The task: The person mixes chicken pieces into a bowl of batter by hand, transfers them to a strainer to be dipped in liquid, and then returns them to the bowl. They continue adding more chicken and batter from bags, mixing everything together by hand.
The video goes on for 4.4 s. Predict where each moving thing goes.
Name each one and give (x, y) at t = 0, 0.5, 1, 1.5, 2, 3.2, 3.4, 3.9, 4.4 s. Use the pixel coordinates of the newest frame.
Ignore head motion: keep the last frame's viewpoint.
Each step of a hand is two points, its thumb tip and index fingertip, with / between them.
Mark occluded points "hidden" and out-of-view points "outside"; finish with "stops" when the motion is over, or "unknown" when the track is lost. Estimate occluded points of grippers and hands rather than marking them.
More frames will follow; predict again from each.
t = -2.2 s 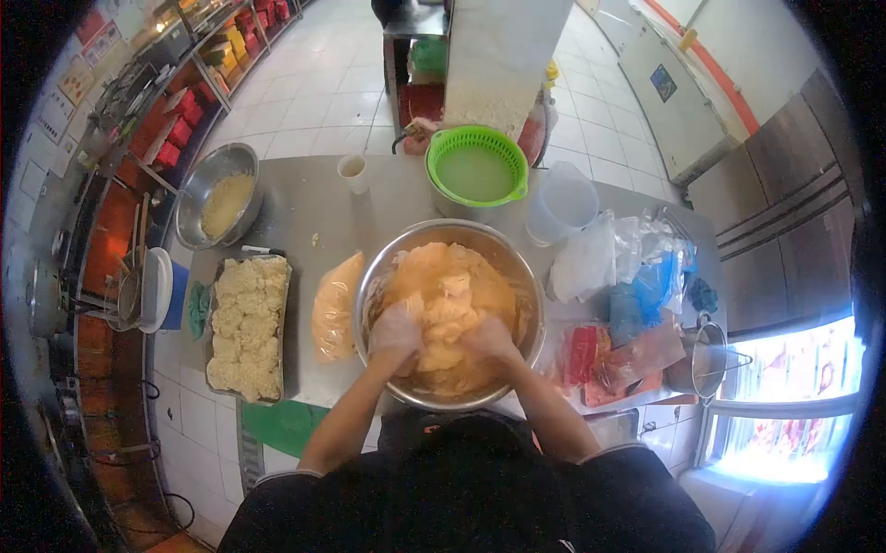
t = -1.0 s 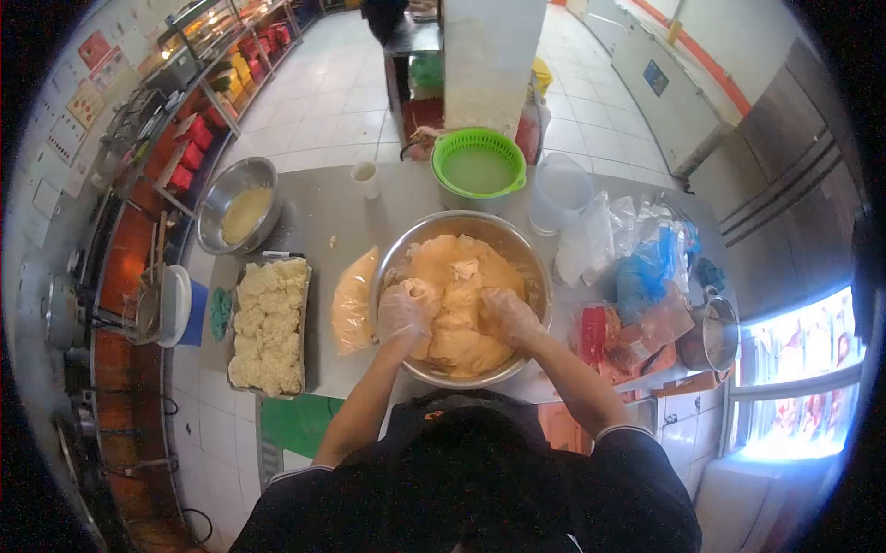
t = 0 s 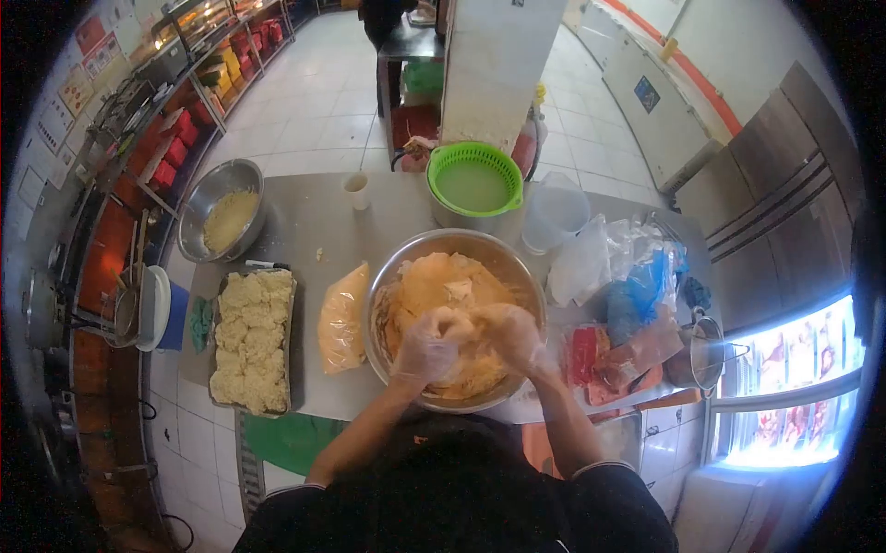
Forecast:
handful of floured chicken: (485, 321) (517, 297) (459, 176) (473, 192) (473, 192) (473, 192) (473, 192) hidden hidden
floured chicken piece: hidden hidden (409, 317) (412, 302) (407, 312) (427, 304) (408, 304) hidden hidden
handful of floured chicken: hidden hidden hidden (463, 314) (438, 316) (492, 307) (490, 310) (486, 196) (457, 182)
left hand: (456, 328)/(453, 318) (449, 297)/(449, 284) (412, 330)/(407, 327) (413, 307)/(407, 302) (407, 316)/(400, 316) (446, 317)/(445, 305) (421, 319)/(419, 311) (423, 343)/(417, 339) (411, 339)/(410, 338)
right hand: (485, 322)/(476, 314) (512, 291)/(505, 291) (457, 172)/(463, 168) (463, 321)/(462, 300) (445, 320)/(438, 312) (495, 324)/(487, 306) (497, 320)/(490, 305) (492, 175)/(488, 175) (468, 219)/(465, 210)

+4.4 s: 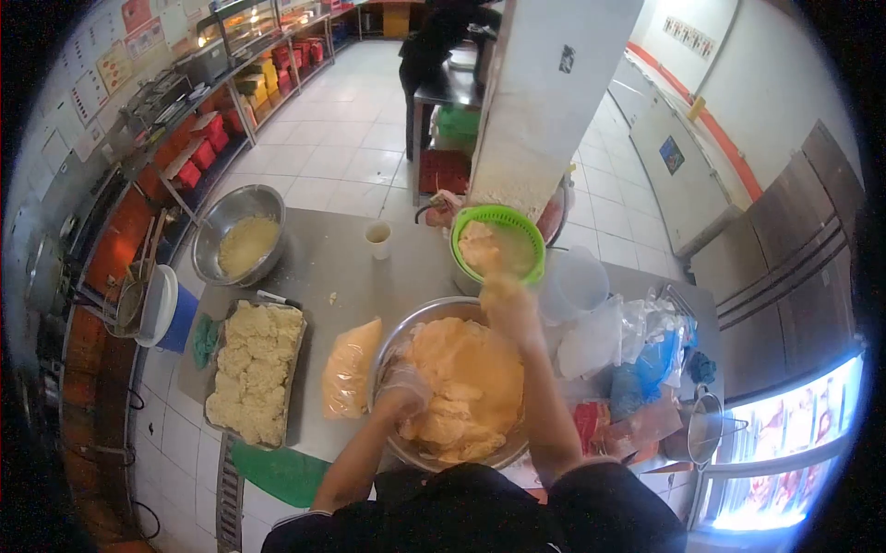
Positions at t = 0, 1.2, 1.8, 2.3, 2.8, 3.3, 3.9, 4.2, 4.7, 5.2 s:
handful of floured chicken: hidden (452, 389) (461, 397) (494, 400) (487, 393) (511, 372) (511, 233) (504, 237) hidden hidden
handful of floured chicken: hidden hidden hidden hidden hidden hidden hidden hidden (458, 414) (470, 389)
left hand: (415, 398)/(413, 396) (436, 410)/(432, 401) (453, 413)/(449, 406) (448, 420)/(437, 410) (484, 411)/(481, 397) (448, 398)/(438, 388) (439, 405)/(427, 394) (449, 423)/(436, 407) (444, 423)/(435, 413) (453, 411)/(446, 396)
right hand: (488, 294)/(486, 284) (447, 397)/(448, 386) (473, 399)/(480, 389) (490, 396)/(495, 394) (484, 394)/(475, 386) (510, 377)/(502, 372) (516, 223)/(510, 219) (491, 351)/(481, 339) (455, 420)/(462, 402) (473, 398)/(473, 370)

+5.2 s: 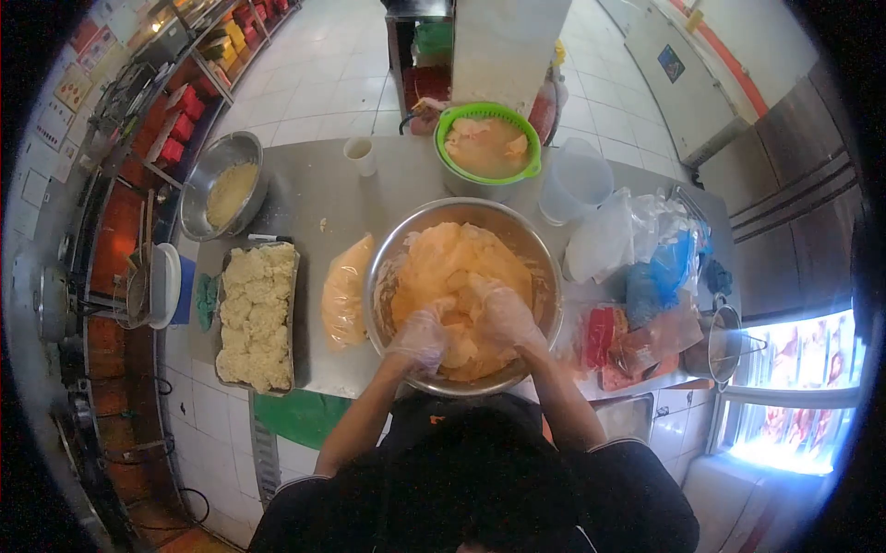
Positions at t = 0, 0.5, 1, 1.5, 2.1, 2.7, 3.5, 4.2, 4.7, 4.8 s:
handful of floured chicken: (473, 297) (477, 277) (478, 266) (449, 295) (497, 251) (482, 145) hidden hidden hidden hidden
left hand: (457, 324)/(449, 308) (458, 343)/(451, 333) (428, 313)/(427, 308) (444, 310)/(433, 305) (440, 314)/(438, 313) (434, 326)/(427, 332) (433, 324)/(427, 333) (435, 330)/(430, 337) (433, 333)/(431, 330) (435, 329)/(432, 322)
right hand: (477, 307)/(474, 276) (475, 278)/(480, 274) (469, 278)/(473, 268) (457, 316)/(451, 297) (504, 246)/(492, 249) (491, 139)/(493, 139) (499, 153)/(500, 153) (485, 147)/(486, 144) (473, 129)/(476, 124) (487, 141)/(489, 139)

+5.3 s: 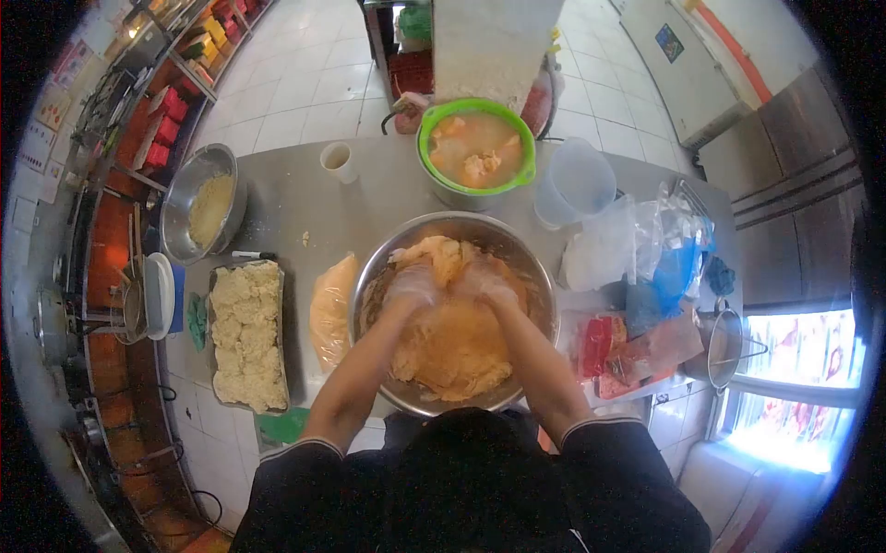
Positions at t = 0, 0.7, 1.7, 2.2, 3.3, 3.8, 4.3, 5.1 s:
green plastic strainer: (476, 147) (476, 147) (476, 147) (476, 147) (476, 147) (476, 147) (475, 146) (481, 76)
heap of wet chicken pieces: (473, 152) (473, 152) (473, 152) (473, 152) (473, 152) (473, 152) (473, 152) (478, 88)
left hand: (433, 296)/(426, 282) (434, 376)/(421, 368) (439, 348)/(439, 322) (433, 312)/(415, 280) (455, 381)/(461, 363) (425, 184)/(419, 182) (435, 112)/(422, 109) (418, 48)/(408, 57)
right hand: (452, 287)/(458, 271) (476, 356)/(475, 344) (481, 346)/(484, 336) (445, 343)/(444, 339) (440, 293)/(475, 253) (524, 196)/(523, 198) (511, 168)/(512, 172) (554, 84)/(545, 89)

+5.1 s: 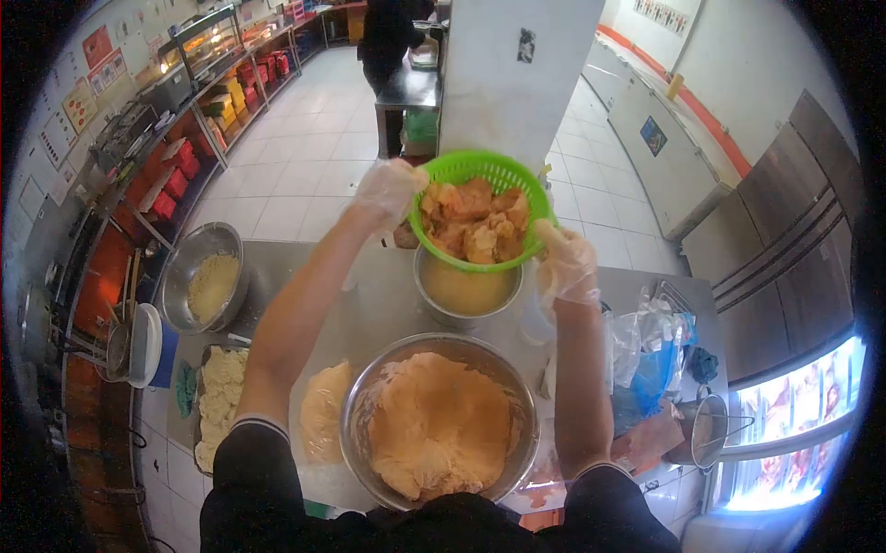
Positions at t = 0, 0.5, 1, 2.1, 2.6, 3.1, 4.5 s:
green plastic strainer: (478, 210) (479, 231) (476, 232) (462, 319) (463, 279) (466, 271) (466, 271)
heap of wet chicken pieces: (475, 221) (474, 242) (472, 241) (451, 373) (437, 392) stops
left hand: (424, 177)/(413, 181) (425, 205)/(417, 213) (418, 208)/(407, 221) (395, 360)/(385, 345) (383, 344)/(381, 338) (403, 478)/(398, 465) (417, 456)/(404, 462)
right hand: (542, 222)/(534, 224) (532, 243)/(529, 244) (533, 248)/(530, 251) (528, 365)/(529, 359) (525, 314)/(531, 298) (490, 326)/(501, 318) (454, 472)/(453, 461)

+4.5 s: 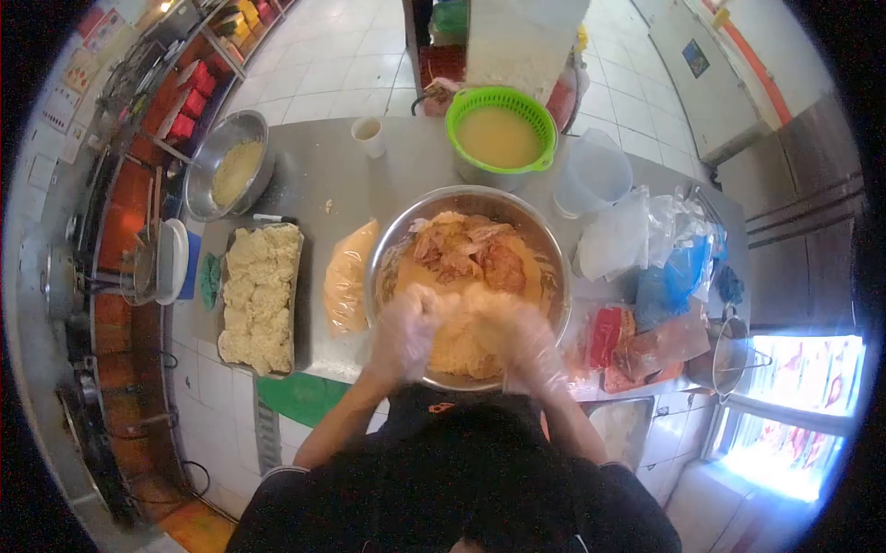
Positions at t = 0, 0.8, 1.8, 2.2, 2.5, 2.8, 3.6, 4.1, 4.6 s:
handful of floured chicken: (464, 304) (493, 132) (494, 141) (494, 141) (494, 141) (494, 141) hidden hidden hidden
handful of floured chicken: hidden hidden (481, 324) (481, 323) (478, 322) (488, 334) (480, 336) (522, 216) (500, 134)
left hand: (444, 308)/(430, 317) (454, 308)/(434, 298) (448, 325)/(435, 317) (450, 310)/(441, 306) (447, 313)/(442, 309) (450, 313)/(443, 308) (471, 333)/(466, 326) (463, 343)/(460, 335) (459, 344)/(448, 337)
right hand: (482, 330)/(481, 318) (491, 120)/(486, 120) (496, 336)/(497, 330) (491, 328)/(504, 323) (487, 334)/(497, 323) (482, 339)/(488, 326) (491, 342)/(485, 324) (534, 211)/(524, 203) (510, 140)/(506, 138)

